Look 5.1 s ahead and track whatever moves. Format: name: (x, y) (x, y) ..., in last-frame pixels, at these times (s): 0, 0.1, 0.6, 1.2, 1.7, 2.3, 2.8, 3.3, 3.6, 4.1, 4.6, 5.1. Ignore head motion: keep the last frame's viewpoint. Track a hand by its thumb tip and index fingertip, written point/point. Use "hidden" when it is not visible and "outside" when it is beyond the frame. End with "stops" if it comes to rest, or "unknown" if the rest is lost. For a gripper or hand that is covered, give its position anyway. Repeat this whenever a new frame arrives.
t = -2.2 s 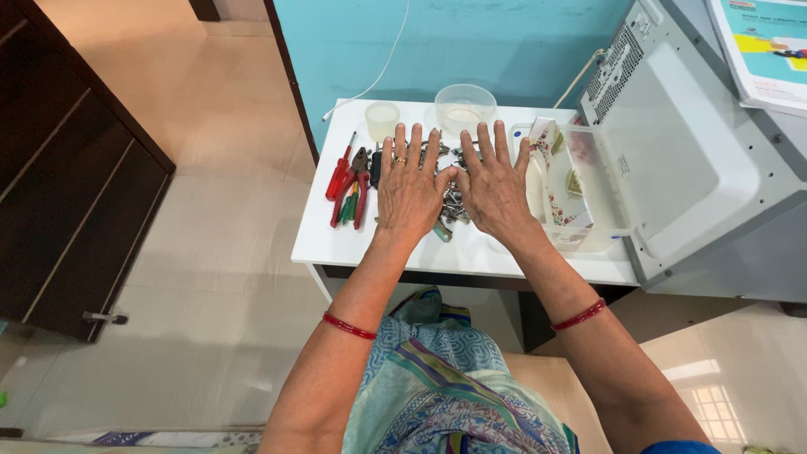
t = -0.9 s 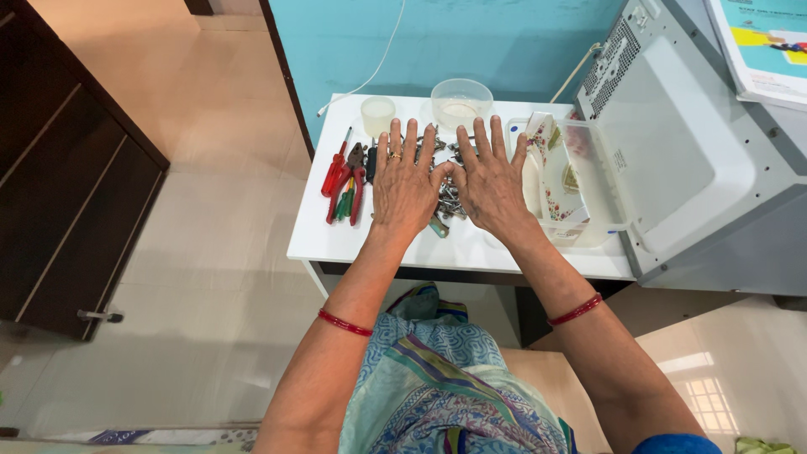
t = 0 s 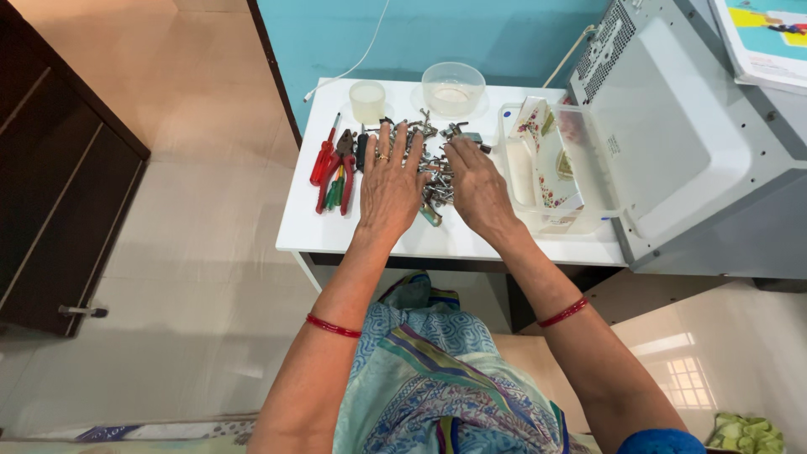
curved shiny metal bracket: (431, 216) (431, 216) (431, 216) (431, 216) (431, 216) (415, 220) (415, 215) (417, 221) (416, 219) (418, 210) (427, 201) (432, 164)
left hand: (428, 173)/(417, 135) (422, 182)/(421, 145) (398, 205)/(408, 191) (391, 216)/(400, 204) (381, 214)/(393, 206) (392, 222)/(403, 216) (398, 227)/(411, 217) (398, 225)/(406, 216) (400, 224)/(407, 216) (396, 220)/(405, 209) (409, 209)/(413, 200) (419, 174)/(418, 167)
right hand: (462, 175)/(450, 145) (454, 179)/(445, 156) (451, 203)/(444, 190) (443, 218)/(433, 208) (441, 227)/(426, 218) (440, 226)/(426, 218) (434, 226)/(421, 214) (420, 235)/(427, 225) (423, 231)/(427, 222) (432, 214)/(435, 214) (439, 194)/(435, 199) (447, 176)/(441, 167)

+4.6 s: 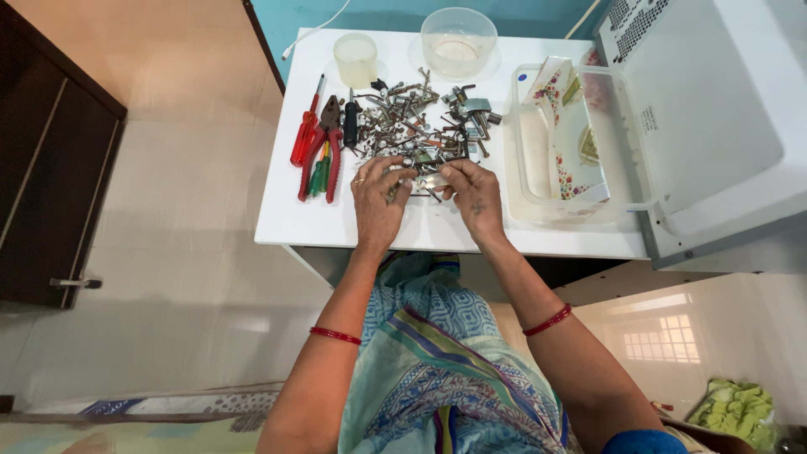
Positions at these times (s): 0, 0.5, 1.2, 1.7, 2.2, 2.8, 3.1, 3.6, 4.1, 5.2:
curved shiny metal bracket: (430, 183) (435, 138) (447, 88) (453, 50) (445, 61) stops
left hand: (409, 188)/(414, 178) (420, 146)/(419, 139) (430, 96)/(429, 92) (424, 42)/(436, 50) (425, 35)/(435, 53) (415, 83)/(422, 95) (394, 116)/(400, 124) (377, 168)/(384, 168) (376, 166)/(385, 171) (370, 185)/(379, 181)
right hand: (444, 170)/(439, 175) (453, 148)/(445, 136) (468, 90)/(466, 85) (478, 59)/(473, 54) (476, 60)/(476, 55) (452, 110)/(438, 98) (439, 169)/(409, 148) (416, 204)/(391, 196) (416, 200)/(401, 205) (409, 196)/(412, 190)

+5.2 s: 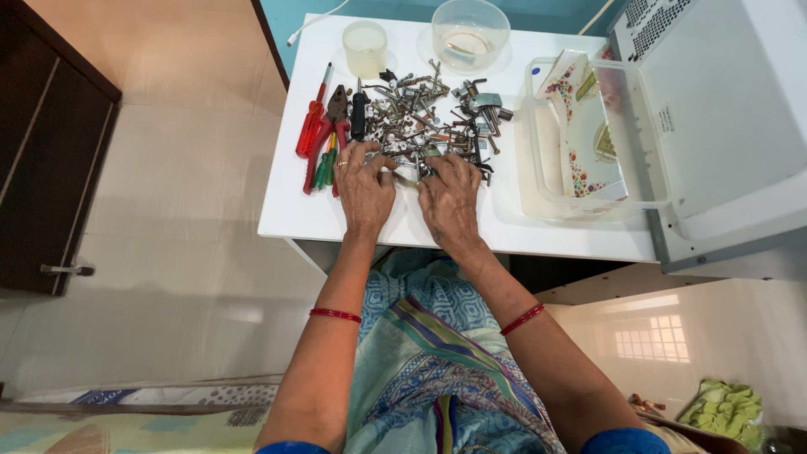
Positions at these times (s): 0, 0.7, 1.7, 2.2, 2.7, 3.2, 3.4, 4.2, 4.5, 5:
curved shiny metal bracket: (406, 175) (419, 168) (424, 161) (433, 147) (434, 135) (436, 125) (442, 110) (464, 37) (471, 38) (470, 56)
left hand: (382, 174)/(392, 171) (414, 173)/(407, 163) (408, 163)/(405, 155) (416, 154)/(416, 143) (420, 145)/(412, 121) (419, 136)/(416, 109) (423, 115)/(421, 93) (450, 74)/(446, 34) (446, 83)/(446, 42) (446, 95)/(444, 54)
right hand: (422, 187)/(426, 182) (439, 168)/(440, 174) (436, 173)/(442, 166) (447, 156)/(448, 148) (446, 148)/(459, 119) (448, 143)/(457, 117) (451, 132)/(463, 104) (470, 53)/(480, 39) (480, 55)/(488, 42) (479, 66)/(488, 60)

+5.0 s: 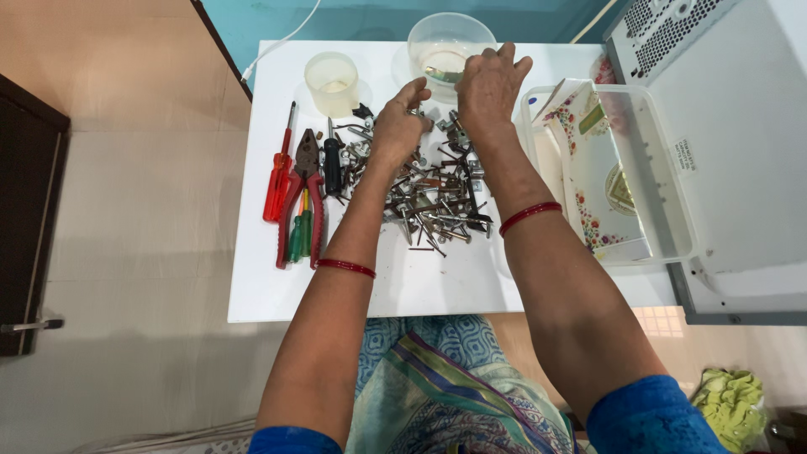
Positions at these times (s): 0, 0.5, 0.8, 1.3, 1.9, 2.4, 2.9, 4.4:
thin silver Allen key: hidden hidden hidden hidden (448, 212) (452, 213) (446, 211) (469, 191)
left hand: (427, 127)/(421, 77) (425, 132)/(425, 85) (405, 157)/(424, 125) (400, 182)/(408, 166) (396, 207)/(412, 197) (400, 217)/(416, 210) (395, 217)/(410, 206) (465, 170)/(467, 162)
right hand: (463, 85)/(472, 78) (463, 73)/(453, 74) (423, 181)/(411, 151) (486, 218)/(481, 171) (489, 214)/(472, 187) (474, 222)/(472, 206) (465, 216)/(461, 207) (479, 206)/(472, 193)

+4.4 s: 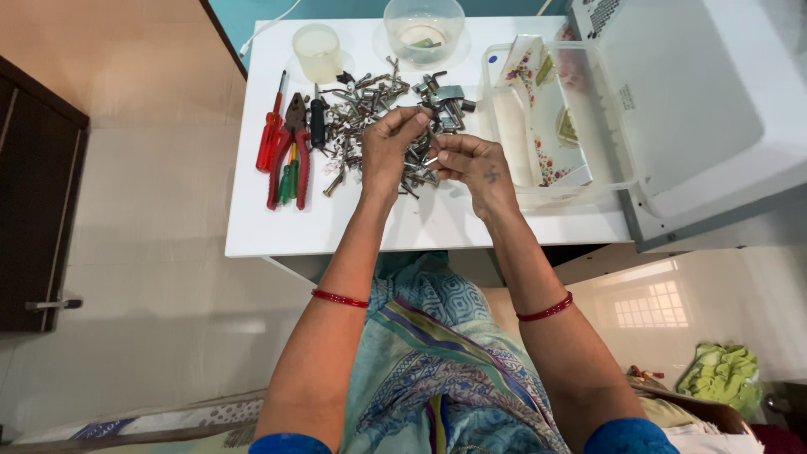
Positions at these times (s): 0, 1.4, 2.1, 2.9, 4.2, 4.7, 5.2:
thin silver Allen key: (432, 141) (499, 137) stops
large black Allen key: (429, 130) (429, 130) (429, 130) (429, 130) (425, 135) (425, 130) (419, 116)
left hand: (425, 118)/(428, 113) (454, 95)/(451, 87) (386, 110)/(395, 107) (359, 167)/(372, 153) (360, 172)/(368, 160) (359, 172)/(368, 160) (362, 160)/(368, 153)
right hand: (441, 152)/(435, 143) (543, 124)/(533, 111) (437, 192)/(416, 156) (421, 173)/(412, 158) (417, 163)/(427, 163) (436, 148)/(441, 153) (441, 135)/(447, 139)

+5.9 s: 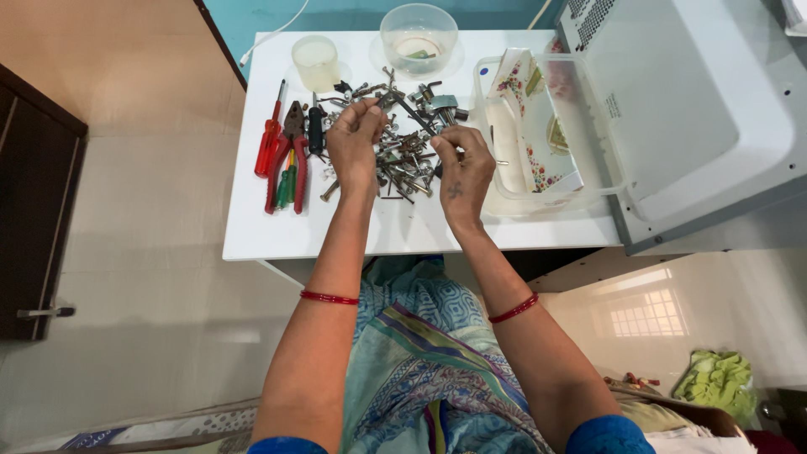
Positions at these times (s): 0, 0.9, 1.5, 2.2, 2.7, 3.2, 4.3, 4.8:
large black Allen key: (415, 116) (524, 107) (516, 135) hidden hidden hidden hidden hidden
left hand: (376, 108)/(379, 101) (482, 106)/(487, 73) (472, 122)/(469, 95) (406, 135)/(406, 105) (382, 143)/(381, 122) (383, 145)/(383, 121) (403, 125)/(399, 100) (399, 125)/(398, 101)
right hand: (434, 140)/(440, 141) (521, 145)/(526, 141) (528, 152)/(533, 154) (447, 142)/(437, 139) (410, 174)/(397, 140) (411, 172)/(396, 134) (443, 113)/(442, 91) (442, 116)/(440, 105)

